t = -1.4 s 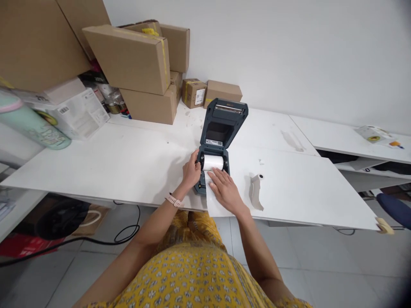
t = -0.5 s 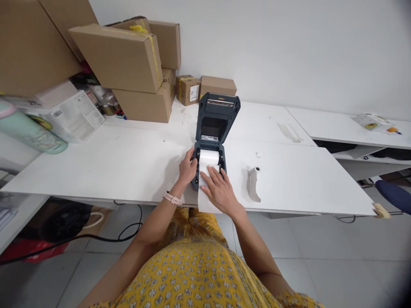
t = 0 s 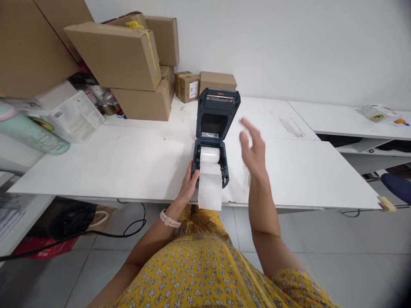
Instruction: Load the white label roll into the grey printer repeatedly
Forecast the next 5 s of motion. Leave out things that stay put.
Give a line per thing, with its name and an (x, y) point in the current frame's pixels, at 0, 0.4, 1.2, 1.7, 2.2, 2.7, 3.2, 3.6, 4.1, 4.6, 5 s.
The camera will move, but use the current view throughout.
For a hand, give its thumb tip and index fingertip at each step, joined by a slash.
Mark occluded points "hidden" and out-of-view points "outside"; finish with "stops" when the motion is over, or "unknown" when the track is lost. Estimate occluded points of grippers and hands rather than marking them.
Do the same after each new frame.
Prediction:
grey label printer with hinged lid: (212, 141) (213, 145) (211, 160) (212, 159) (211, 160) (211, 160) (211, 160) (212, 160) (213, 148) (212, 141) (212, 141)
left hand: (198, 169)/(193, 160) (187, 172)/(188, 166) (200, 171)/(195, 162) (197, 179)/(190, 168) (208, 194)/(206, 199) (192, 178)/(191, 169) (196, 176)/(191, 164) (195, 175)/(191, 163) (195, 152)/(192, 143) (198, 159)/(196, 146) (195, 159)/(193, 157)
right hand: (242, 132)/(238, 119) (253, 97)/(228, 102) (224, 170)/(228, 160) (225, 170)/(229, 159) (224, 171)/(228, 160) (210, 174)/(211, 167) (231, 178)/(230, 164) (232, 179)/(230, 163) (236, 121)/(249, 101) (219, 124)/(219, 108) (207, 164)/(200, 145)

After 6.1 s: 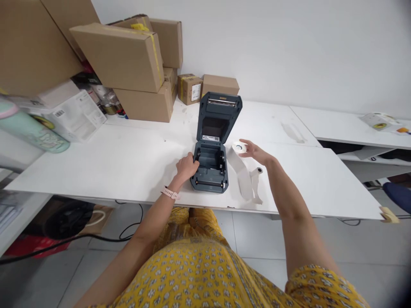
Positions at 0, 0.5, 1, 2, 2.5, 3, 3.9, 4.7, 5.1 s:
small white paper roll: (258, 173) (255, 171) (209, 161) (208, 165) stops
left hand: (194, 162)/(193, 160) (194, 162)/(194, 160) (194, 162)/(194, 160) (200, 159)/(197, 154) (199, 159)/(197, 155) (200, 159)/(197, 154) (200, 159)/(196, 154) (201, 151)/(210, 152) (207, 160)/(214, 162)
right hand: (241, 154)/(240, 141) (253, 174)/(250, 170) (207, 162)/(202, 154) (209, 165)/(203, 163) (207, 169)/(203, 169) (204, 175)/(204, 170) (204, 177)/(204, 170) (200, 198)/(201, 180) (204, 196)/(202, 180)

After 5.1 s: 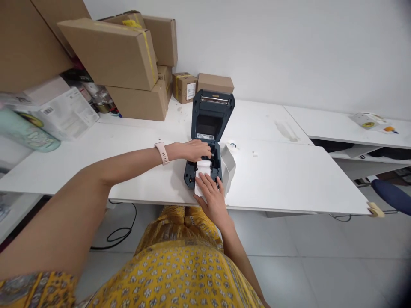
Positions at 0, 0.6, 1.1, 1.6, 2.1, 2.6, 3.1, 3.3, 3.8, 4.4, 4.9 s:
grey label printer with hinged lid: (207, 143) (207, 143) (207, 143) (207, 143) (207, 143) (207, 143) (207, 143) (207, 143) (205, 158) (205, 163) (204, 162)
left hand: (200, 158)/(208, 160) (208, 165)/(203, 163) (207, 163)/(208, 158) (206, 164)/(209, 158) (206, 166)/(208, 157) (207, 166)/(207, 159) (199, 149)/(199, 145) (205, 184)/(191, 159) (199, 192)/(180, 165) (198, 174)/(188, 161) (196, 198)/(195, 208)
right hand: (197, 193)/(194, 178) (203, 192)/(193, 180) (202, 192)/(193, 180) (202, 191)/(194, 180) (202, 192)/(193, 182) (202, 193)/(193, 183) (220, 195)/(209, 181) (251, 111)/(233, 109) (224, 147)/(217, 141) (212, 176)/(223, 164) (212, 176)/(223, 163)

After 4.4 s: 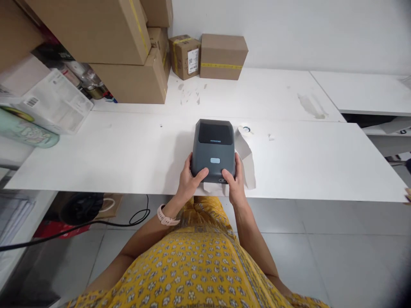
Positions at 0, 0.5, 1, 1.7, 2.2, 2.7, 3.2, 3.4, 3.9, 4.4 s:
grey label printer with hinged lid: (214, 151) (214, 151) (214, 151) (214, 151) (216, 143) (215, 130) stops
small white paper roll: (212, 154) (212, 154) (212, 154) (212, 154) (212, 154) (212, 154) (214, 151) (211, 151) (244, 139) (268, 157)
left hand: (207, 167)/(195, 151) (206, 194)/(205, 202) (221, 184)/(223, 193) (182, 163)/(188, 156) (203, 145)/(198, 132) (205, 147)/(196, 131) (200, 146)/(196, 127) (199, 145)/(196, 127) (197, 146)/(197, 129) (197, 145)/(198, 131)
right hand: (223, 168)/(236, 152) (224, 168)/(235, 152) (224, 169)/(235, 152) (224, 168)/(218, 157) (249, 125)/(260, 95) (237, 99)/(233, 83) (209, 143)/(205, 144) (213, 146)/(204, 145) (242, 148)/(235, 134) (270, 160)/(268, 147)

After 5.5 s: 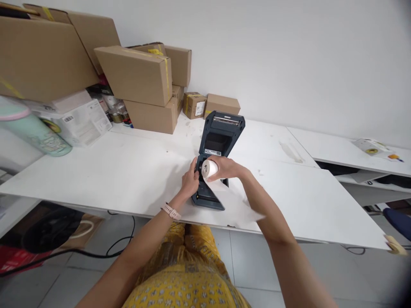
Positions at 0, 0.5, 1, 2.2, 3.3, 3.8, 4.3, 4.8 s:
grey label printer with hinged lid: (215, 160) (215, 160) (215, 160) (216, 162) (214, 176) stops
left hand: (197, 172)/(195, 158) (197, 172)/(196, 158) (197, 170)/(197, 159) (207, 200)/(191, 174) (204, 188)/(197, 175) (208, 222)/(203, 233) (215, 225)/(204, 241) (195, 193)/(192, 181)
right hand: (209, 180)/(207, 163) (201, 179)/(203, 164) (201, 203)/(198, 186) (254, 134)/(237, 128) (225, 194)/(232, 179) (226, 194)/(231, 179) (226, 194)/(233, 179) (208, 195)/(209, 188)

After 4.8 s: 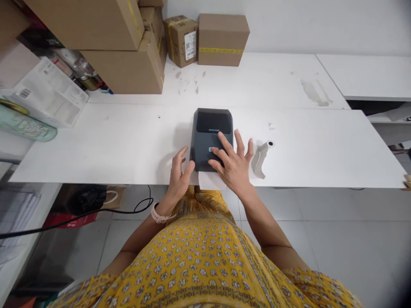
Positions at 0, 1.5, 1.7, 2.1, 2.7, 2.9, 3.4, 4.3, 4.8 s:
grey label printer with hinged lid: (212, 140) (214, 118) stops
large white label roll: (211, 136) (211, 136) (211, 136) (210, 135) (261, 117) (249, 132) (246, 134) stops
small white paper roll: (268, 146) (268, 146) (268, 146) (268, 146) (268, 146) (268, 146) (269, 148) (211, 145) (210, 145)
left hand: (192, 161)/(188, 148) (195, 140)/(193, 127) (196, 142)/(193, 128) (196, 142)/(195, 123) (196, 141)/(194, 123) (196, 142)/(194, 123) (196, 141)/(195, 123) (195, 141)/(193, 124) (198, 138)/(195, 123)
right hand: (207, 161)/(208, 153) (237, 64)/(265, 18) (214, 98)/(212, 82) (208, 146)/(200, 123) (256, 131)/(255, 102) (248, 140)/(247, 121) (267, 154)/(269, 140) (206, 144)/(199, 139) (205, 146)/(198, 141)

